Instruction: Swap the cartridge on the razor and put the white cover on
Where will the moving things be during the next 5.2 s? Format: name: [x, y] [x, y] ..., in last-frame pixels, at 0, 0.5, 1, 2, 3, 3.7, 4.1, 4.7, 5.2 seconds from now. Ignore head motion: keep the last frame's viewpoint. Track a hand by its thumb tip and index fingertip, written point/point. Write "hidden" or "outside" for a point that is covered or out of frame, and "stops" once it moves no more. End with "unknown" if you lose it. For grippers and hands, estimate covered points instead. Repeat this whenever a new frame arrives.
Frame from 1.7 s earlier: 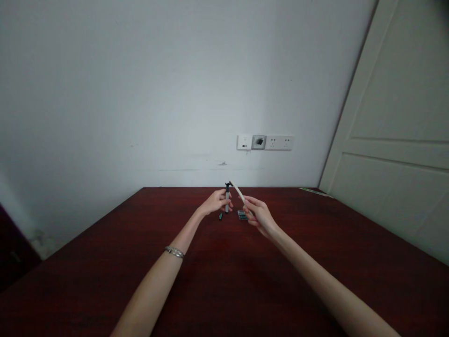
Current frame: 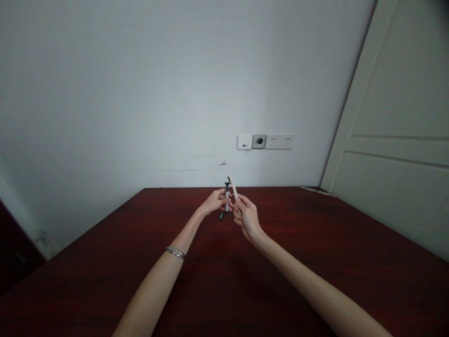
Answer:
white toothbrush: [237, 200] [236, 202] [235, 204] [245, 199] [251, 196] [255, 198] [249, 189] stops
left hand: [233, 200]/[232, 197] [234, 199]/[232, 196] [233, 199]/[232, 195] [232, 197]/[230, 193] [229, 198]/[230, 196] [226, 200]/[232, 199] [224, 194]/[231, 192] [225, 195]/[231, 193] [227, 197]/[232, 196]
right hand: [235, 200]/[233, 199] [235, 202]/[233, 201] [235, 203]/[233, 201] [243, 202]/[239, 204] [252, 201]/[247, 195] [256, 201]/[257, 204] [246, 183]/[258, 195] [249, 180]/[255, 189] [250, 180]/[256, 190]

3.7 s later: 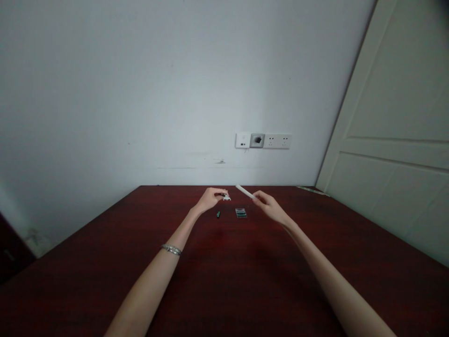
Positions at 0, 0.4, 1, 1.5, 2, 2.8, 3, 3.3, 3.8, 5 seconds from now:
white toothbrush: [253, 197] [247, 187] [249, 186] [249, 187] [247, 187] [247, 183] [244, 182] [244, 184] [244, 184] [241, 189]
right hand: [253, 199]/[254, 202] [244, 181]/[255, 193] [247, 178]/[253, 187] [247, 178]/[253, 188] [244, 179]/[250, 190] [247, 177]/[253, 191] [242, 180]/[247, 192] [240, 182]/[246, 193] [242, 183]/[242, 187] [239, 188]/[239, 191]

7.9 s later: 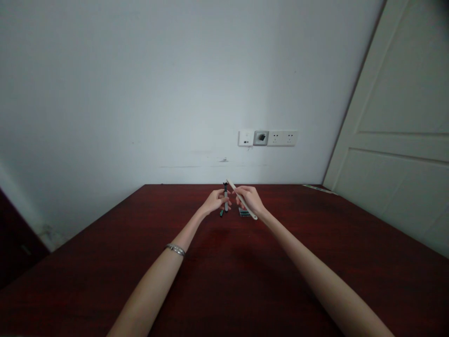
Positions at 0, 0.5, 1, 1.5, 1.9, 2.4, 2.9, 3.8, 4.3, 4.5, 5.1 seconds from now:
grey and black razor handle: [226, 198] [224, 196] [225, 198] [221, 195] [218, 192] [216, 191] [217, 191] [220, 196] [224, 198] stops
white toothbrush: [242, 200] [239, 203] [239, 205] [243, 196] [251, 186] [247, 205] [244, 224] stops
left hand: [231, 198]/[232, 194] [229, 198]/[230, 195] [231, 199]/[231, 197] [225, 196]/[226, 193] [222, 194]/[222, 191] [220, 192]/[220, 189] [220, 193]/[220, 190] [225, 197]/[225, 192] [227, 200]/[229, 196] stops
right hand: [236, 190]/[233, 194] [234, 194]/[231, 200] [233, 194]/[230, 199] [237, 187]/[233, 192] [249, 184]/[250, 192] [248, 207]/[243, 206] [245, 226]/[237, 224] [244, 228]/[237, 225] [251, 206]/[247, 207] [247, 208]/[245, 209] [245, 211]/[244, 211]

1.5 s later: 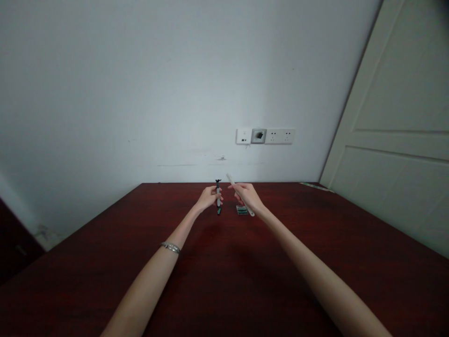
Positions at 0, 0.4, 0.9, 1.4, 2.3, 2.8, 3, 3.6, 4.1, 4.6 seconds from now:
white toothbrush: [240, 195] [247, 184] [244, 204] [241, 223] stops
right hand: [234, 186]/[230, 190] [246, 182]/[246, 190] [244, 206]/[240, 204] [241, 224]/[234, 222] [240, 226]/[234, 223] [248, 204]/[244, 205] [244, 206]/[242, 207] stops

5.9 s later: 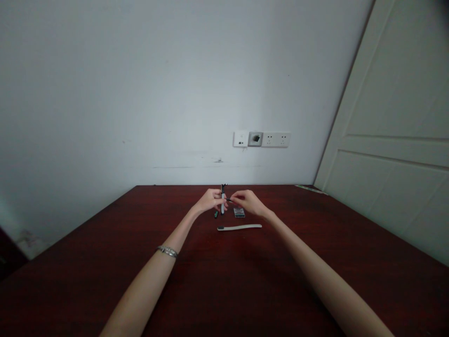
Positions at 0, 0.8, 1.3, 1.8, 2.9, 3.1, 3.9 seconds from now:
grey and black razor handle: [223, 198] [221, 195] [220, 195] [216, 193] [225, 202] stops
green and black razor cartridge: [229, 200] [229, 196] [229, 196] [233, 187] [226, 187] stops
left hand: [227, 202]/[226, 200] [226, 198]/[224, 196] [225, 196]/[224, 195] [223, 194]/[219, 192] [232, 208]/[226, 203] stops
right hand: [232, 199]/[230, 203] [234, 199]/[231, 195] [234, 197]/[231, 194] [238, 189]/[235, 186] [231, 190]/[228, 186] stops

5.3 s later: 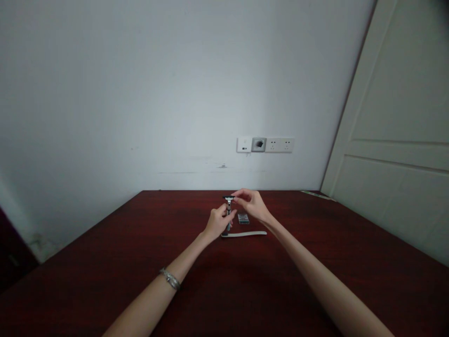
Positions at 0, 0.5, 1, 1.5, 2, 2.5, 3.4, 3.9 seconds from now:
grey and black razor handle: [229, 212] [228, 211] [226, 206] [220, 199] [226, 202] [229, 209] [231, 220] [230, 220]
green and black razor cartridge: [229, 198] [229, 197] [230, 191] [218, 182] [226, 185] [228, 196] [228, 209] [226, 210]
left hand: [236, 212]/[232, 214] [235, 211]/[232, 214] [232, 205]/[233, 201] [223, 191]/[226, 193] [229, 195]/[233, 197] [222, 198]/[224, 202] [216, 193]/[217, 192] [218, 204]/[220, 204]
right hand: [234, 200]/[232, 198] [235, 199]/[231, 198] [237, 193]/[234, 188] [230, 200]/[232, 205] [225, 211]/[227, 217] [230, 215]/[235, 221] [230, 225]/[234, 228] [228, 224]/[234, 228]

